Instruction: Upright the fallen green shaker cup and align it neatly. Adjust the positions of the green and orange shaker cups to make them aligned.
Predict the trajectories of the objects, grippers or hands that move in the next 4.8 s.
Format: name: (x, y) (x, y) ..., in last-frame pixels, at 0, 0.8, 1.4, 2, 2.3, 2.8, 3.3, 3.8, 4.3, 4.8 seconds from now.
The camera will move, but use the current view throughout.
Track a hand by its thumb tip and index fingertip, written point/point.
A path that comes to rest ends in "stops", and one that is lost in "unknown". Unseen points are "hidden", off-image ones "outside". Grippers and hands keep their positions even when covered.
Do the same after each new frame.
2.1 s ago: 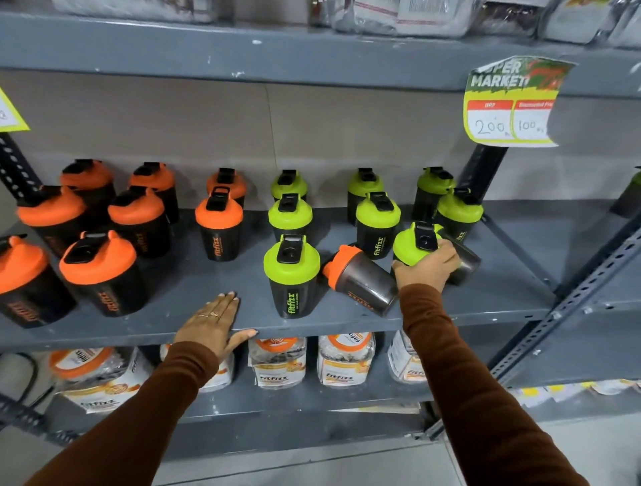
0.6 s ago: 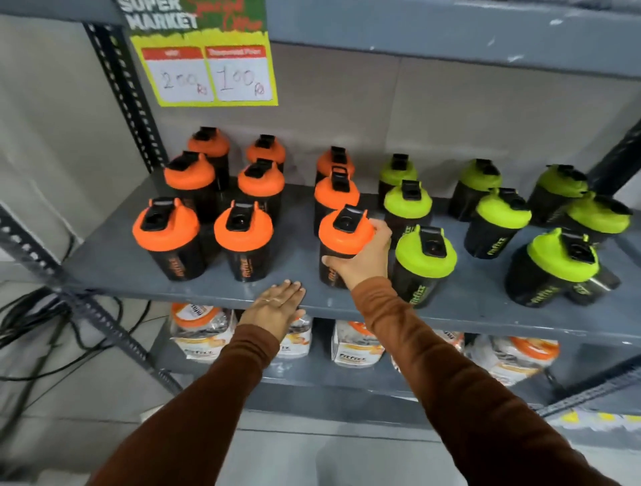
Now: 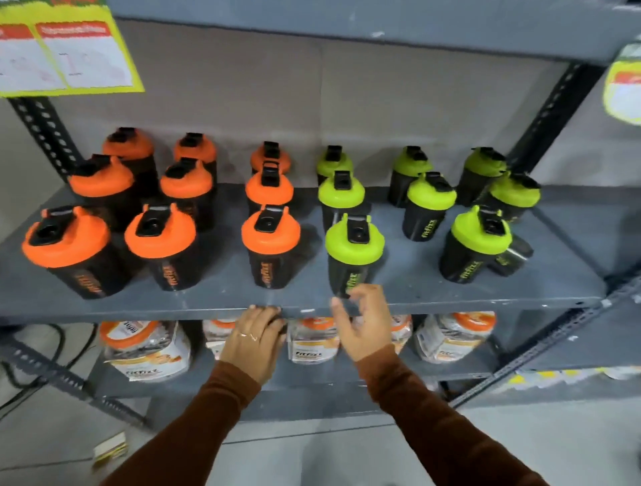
black shaker cup with green lid: (475, 245) (475, 245) (470, 248) (459, 252) (458, 254) (456, 256) (456, 255) (463, 255) stops
black shaker cup with green lid: (509, 255) (500, 241) (538, 243) (534, 251) (533, 252) (534, 254) (532, 255) (544, 260) stops
left hand: (283, 324)/(277, 326) (482, 304)/(426, 263) (485, 284)/(430, 247) (476, 287)/(435, 263) (476, 293)/(434, 267) (470, 296)/(430, 268) (469, 295)/(430, 265) (413, 310)/(392, 301) (291, 279)/(233, 237) (290, 297)/(245, 249)
right hand: (334, 298)/(345, 293) (494, 267)/(520, 228) (520, 276)/(542, 255) (527, 285)/(544, 257) (530, 289)/(547, 263) (530, 294)/(551, 269) (529, 296)/(549, 264) (465, 307)/(465, 302) (326, 285)/(372, 251) (330, 289)/(370, 254)

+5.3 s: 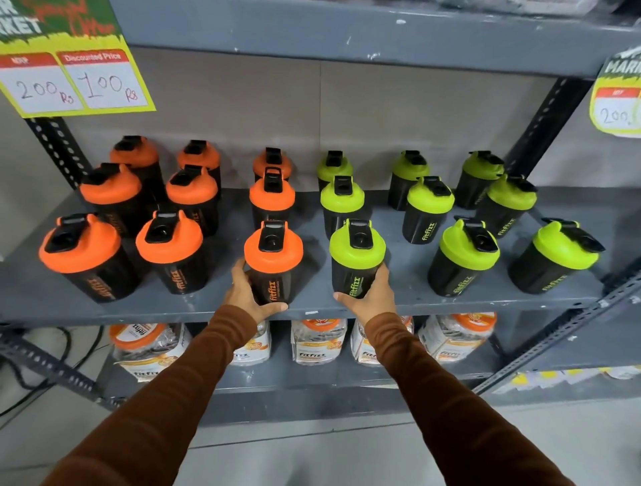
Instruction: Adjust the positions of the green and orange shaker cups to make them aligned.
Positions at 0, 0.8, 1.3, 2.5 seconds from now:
black shaker cup with orange lid: (90, 259) (90, 259) (133, 258) (130, 263)
left hand: (287, 307)/(251, 259) (160, 311)/(137, 299) (129, 299)/(85, 257) (109, 308)/(89, 266)
right hand: (334, 294)/(368, 260) (176, 287)/(201, 274) (161, 289)/(210, 249) (162, 307)/(205, 267)

